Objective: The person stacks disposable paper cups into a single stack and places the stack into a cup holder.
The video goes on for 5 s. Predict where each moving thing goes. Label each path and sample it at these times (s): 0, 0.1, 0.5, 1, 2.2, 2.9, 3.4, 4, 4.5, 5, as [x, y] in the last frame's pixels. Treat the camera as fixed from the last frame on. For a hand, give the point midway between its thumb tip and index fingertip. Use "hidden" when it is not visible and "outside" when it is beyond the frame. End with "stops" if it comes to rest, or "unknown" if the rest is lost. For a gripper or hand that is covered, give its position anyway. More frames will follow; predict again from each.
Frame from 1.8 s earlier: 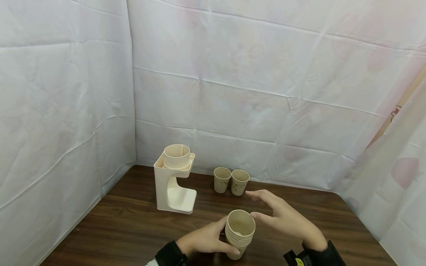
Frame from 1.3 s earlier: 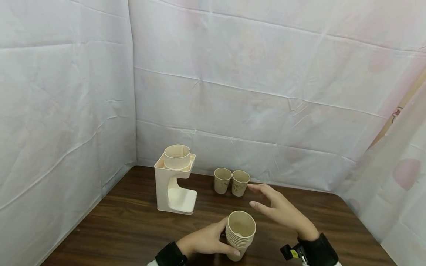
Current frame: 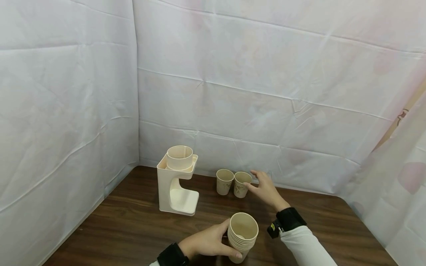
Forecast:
beige paper cup: [242, 185] [242, 185] [242, 185] [241, 185] [244, 186] [250, 186] [252, 188] [256, 189] [255, 197] [252, 204]
right hand: [247, 178] [246, 178] [244, 177] [239, 176] [242, 177] [247, 176] [249, 178] [254, 179] [254, 188] [250, 197]

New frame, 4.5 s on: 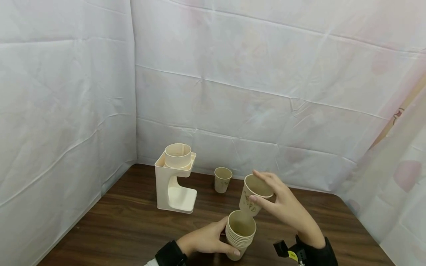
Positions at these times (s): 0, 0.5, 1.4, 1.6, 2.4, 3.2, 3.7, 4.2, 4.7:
beige paper cup: [254, 195] [251, 202] [242, 219] [242, 220] [242, 225] [242, 225] hidden hidden hidden
right hand: [253, 186] [249, 195] [236, 218] [235, 221] [234, 227] [235, 227] [239, 214] [241, 205] [242, 196]

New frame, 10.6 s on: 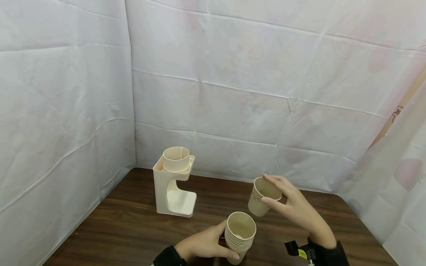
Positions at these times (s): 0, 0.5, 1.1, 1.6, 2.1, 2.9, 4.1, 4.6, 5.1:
stack of beige paper cups: [239, 237] [240, 239] [238, 242] [238, 241] [239, 238] [238, 237] [238, 236] [236, 229] [232, 216]
beige paper cup: [264, 197] [258, 204] [246, 215] [241, 221] [241, 225] hidden hidden hidden hidden
left hand: [238, 242] [239, 242] [238, 241] [238, 242] [238, 241] [237, 239] [232, 239] [230, 231] [226, 218]
right hand: [263, 189] [259, 199] [243, 211] [238, 221] [236, 226] [239, 228] [240, 239] [239, 230] [238, 219]

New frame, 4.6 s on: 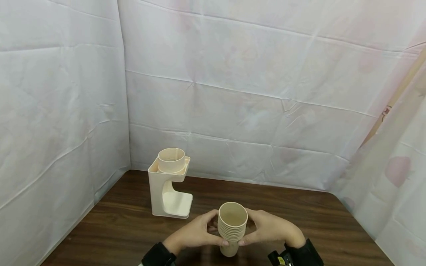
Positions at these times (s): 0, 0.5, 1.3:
stack of beige paper cups: [232, 228] [228, 216] [222, 201]
left hand: [226, 231] [221, 218] [215, 205]
right hand: [235, 230] [233, 219] [229, 207]

